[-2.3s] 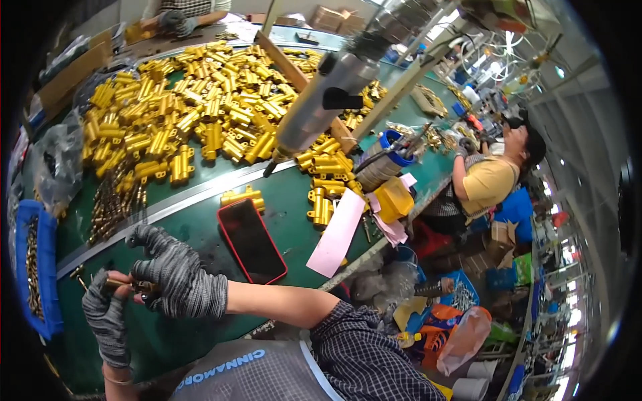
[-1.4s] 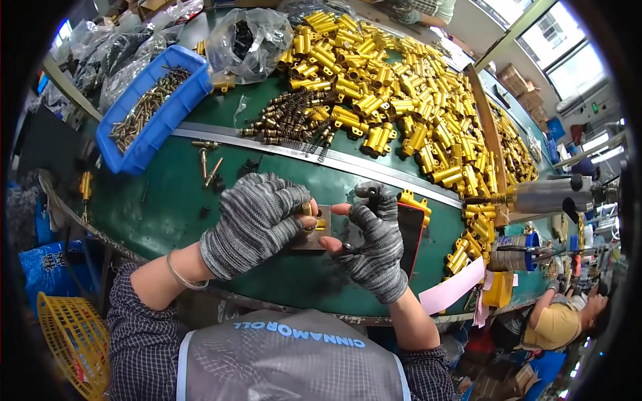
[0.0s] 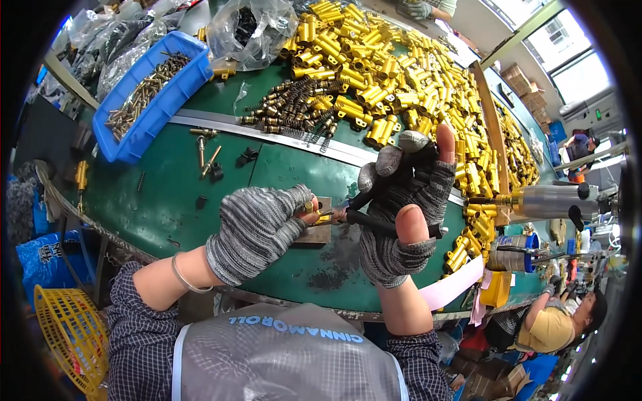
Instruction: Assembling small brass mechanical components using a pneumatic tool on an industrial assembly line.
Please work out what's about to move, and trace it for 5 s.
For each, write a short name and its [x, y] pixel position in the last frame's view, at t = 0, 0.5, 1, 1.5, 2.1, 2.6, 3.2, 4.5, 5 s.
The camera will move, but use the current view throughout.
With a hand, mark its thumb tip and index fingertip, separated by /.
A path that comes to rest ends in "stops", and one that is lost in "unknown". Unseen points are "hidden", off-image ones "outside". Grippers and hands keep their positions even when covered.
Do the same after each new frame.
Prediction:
black-handled pliers: [369, 211] [349, 213] [364, 176] [342, 201] [349, 202] [343, 220] [340, 228] [349, 222] [348, 232]
gold cylinder housing: [321, 218] [319, 215] [312, 217] hidden hidden hidden [306, 213] stops
brass push rod: [308, 207] [306, 203] [307, 208] hidden hidden hidden hidden [310, 215] [317, 222]
left hand: [314, 214]/[309, 206] [316, 214]/[312, 204] [305, 217]/[303, 200] [305, 230]/[302, 204] [329, 218]/[342, 188] [333, 231]/[347, 176] [329, 223]/[330, 186] [319, 237]/[325, 219] [306, 238]/[308, 224]
right hand: [409, 214]/[447, 127] [341, 272]/[415, 118] [313, 187]/[352, 81] [308, 218]/[318, 117] [319, 266]/[315, 140] [302, 269]/[321, 160] [330, 224]/[326, 209] [331, 229]/[329, 210] [333, 237]/[329, 219]

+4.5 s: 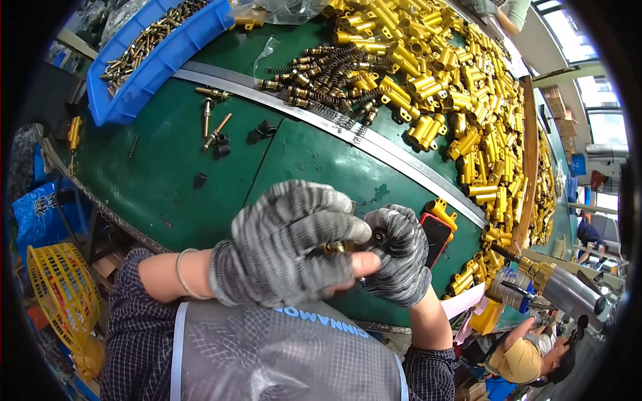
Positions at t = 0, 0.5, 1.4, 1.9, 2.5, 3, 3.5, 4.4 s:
black-handled pliers: [375, 246] [371, 256] [385, 257] [406, 292] [408, 298] [448, 314] [428, 284] [392, 364]
gold cylinder housing: [333, 248] [332, 237] [319, 234] [346, 260] [348, 245] [346, 242] [347, 237] [340, 233]
brass push rod: [336, 247] [340, 249] [346, 252] hidden hidden [338, 238] [338, 238] [353, 234]
black rubber cap: [200, 180] [200, 180] [199, 173] [241, 197] [340, 249] [331, 246] [329, 243] [339, 238]
left hand: [342, 274]/[355, 259] [325, 267]/[332, 256] [203, 176]/[207, 165] [318, 249]/[353, 237] [335, 249]/[337, 231] [342, 246]/[344, 226] [340, 252]/[343, 227] [349, 252]/[352, 222]
right hand: [352, 247]/[355, 229] [351, 254]/[353, 238] [356, 257]/[358, 243] [371, 291]/[395, 265] [373, 289]/[397, 267] [420, 350]/[508, 260] [462, 332]/[524, 219] outside/[527, 343]

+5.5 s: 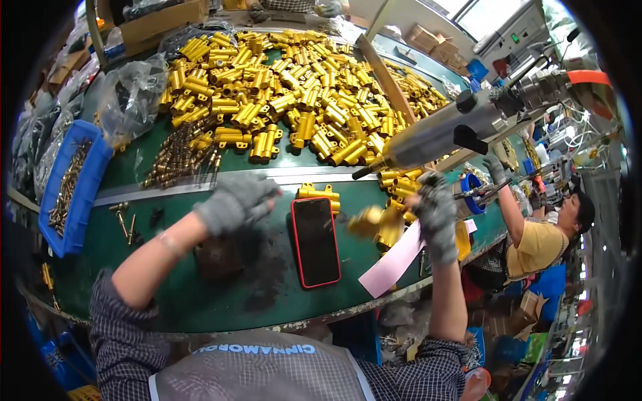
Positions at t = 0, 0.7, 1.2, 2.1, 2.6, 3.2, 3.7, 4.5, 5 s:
black-handled pliers: [427, 195] [349, 308] [316, 260] [234, 148] [232, 236] [275, 229] [284, 236] [238, 237] [248, 251]
gold cylinder housing: [319, 195] [273, 168] [197, 239] [229, 257] [230, 252] [223, 255] [223, 255] [225, 257] [229, 259]
brass push rod: [131, 229] [131, 229] [131, 229] [131, 229] [131, 229] [131, 229] [128, 224] [204, 228] [200, 241]
left hand: [275, 220]/[283, 201] [264, 171]/[264, 159] [194, 235]/[184, 226] [229, 266]/[224, 243] [229, 264]/[224, 243] [192, 238]/[193, 231] [130, 215]/[135, 209] [209, 242]/[212, 232] [206, 250]/[207, 241]
right hand: [408, 198]/[418, 184] [364, 318]/[362, 281] [317, 300]/[319, 229] [223, 163]/[232, 153] [222, 269]/[216, 231] [256, 250]/[262, 203] [258, 256]/[265, 215] [218, 255]/[216, 224] [226, 266]/[232, 240]

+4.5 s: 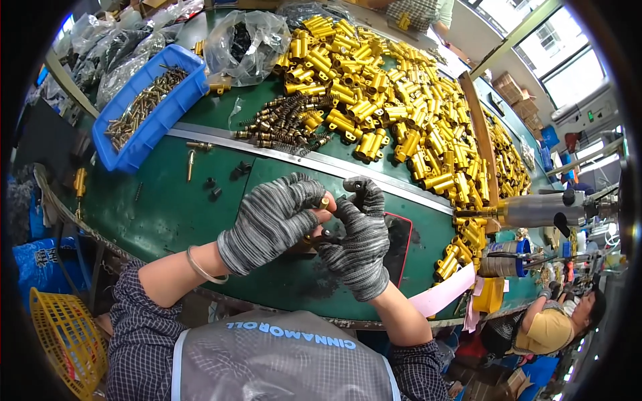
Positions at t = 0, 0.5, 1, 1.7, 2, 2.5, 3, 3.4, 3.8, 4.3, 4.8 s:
black-handled pliers: [343, 223] [343, 239] [331, 240] [363, 234] [359, 236] [358, 212] [351, 230] [358, 226] [361, 199] [345, 172] [325, 216]
brass push rod: [323, 203] [310, 214] [306, 223] [308, 223] [309, 223] [307, 232] [305, 233] [302, 229] hidden hidden hidden
left hand: [318, 218]/[325, 209] [310, 224]/[313, 216] [312, 232]/[313, 221] [309, 229]/[309, 222] [313, 231]/[314, 220] [310, 239]/[312, 226] [307, 241]/[309, 229] [311, 238]/[312, 224] [310, 238]/[306, 224] [299, 241]/[301, 222] [296, 245]/[306, 227]
right hand: [313, 232]/[327, 203] [313, 245]/[331, 223] [312, 239]/[322, 219] [398, 286]/[452, 168] [365, 291]/[447, 167] [371, 204]/[417, 125] [345, 261]/[419, 147] [315, 272]/[375, 138] [328, 228]/[348, 117] [290, 197]/[329, 120] [295, 260]/[299, 162]

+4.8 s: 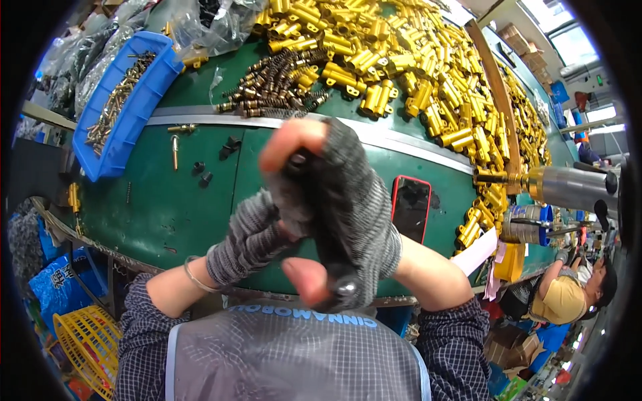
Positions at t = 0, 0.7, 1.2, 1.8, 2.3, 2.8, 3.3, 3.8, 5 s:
black-handled pliers: [321, 221] [341, 228] [348, 227] [328, 222] [335, 218] [327, 219] [329, 216] [330, 205] [342, 206]
gold cylinder housing: hidden hidden [313, 215] [301, 210] [311, 222] [307, 218] [307, 216] [315, 224] [316, 210]
brass push rod: hidden hidden [327, 220] [329, 236] [331, 247] [321, 228] [321, 225] [322, 226] [313, 216]
black rubber cap: [205, 179] [205, 179] [205, 179] [205, 179] [205, 179] [204, 175] [243, 192] [314, 222] [303, 215]
left hand: [296, 236]/[307, 207] [329, 225]/[326, 191] [294, 197]/[310, 181] [304, 233]/[303, 223] [172, 132]/[189, 131] [200, 181]/[196, 171] [222, 180]/[220, 167] [317, 237]/[314, 213] [317, 222]/[306, 207]
right hand: [288, 279]/[270, 147] [307, 298]/[299, 148] [325, 240]/[334, 200] [316, 231]/[319, 206] [325, 232]/[324, 215] [317, 230]/[320, 207] [318, 227]/[319, 205] [316, 228]/[319, 201] [332, 222]/[339, 171]

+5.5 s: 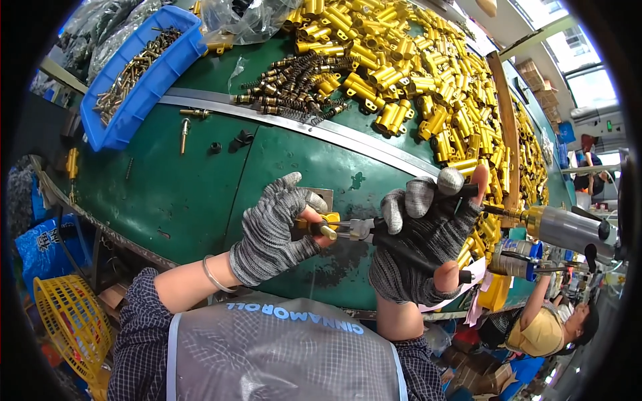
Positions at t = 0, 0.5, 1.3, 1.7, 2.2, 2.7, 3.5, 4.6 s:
black-handled pliers: [386, 231] [381, 233] [384, 234] [387, 295] [370, 310] [367, 257] [512, 238] [361, 109]
gold cylinder housing: [323, 222] [320, 222] [321, 215] [323, 219] [322, 214] [316, 213] [479, 234] hidden
gold cylinder housing: [393, 116] [393, 116] [393, 116] [393, 116] [393, 116] [393, 116] [393, 116] [243, 164]
brass push rod: [327, 233] [322, 233] [321, 230] [340, 218] [338, 210] [325, 214] hidden hidden
black rubber cap: [315, 230] [314, 228] [314, 225] [327, 218] [328, 212] [315, 215] hidden hidden
left hand: [327, 241]/[312, 219] [323, 242]/[326, 216] [324, 239]/[326, 210] [332, 228]/[329, 202] [330, 230]/[328, 202] [327, 229]/[320, 202] [368, 170]/[373, 147] [248, 169]/[244, 142]
right hand: [462, 275]/[487, 165] [399, 319]/[456, 167] [414, 295]/[471, 184] [434, 381]/[520, 255] [352, 340]/[425, 267] [363, 292]/[434, 187] [504, 226]/[510, 228] [326, 105]/[332, 98]

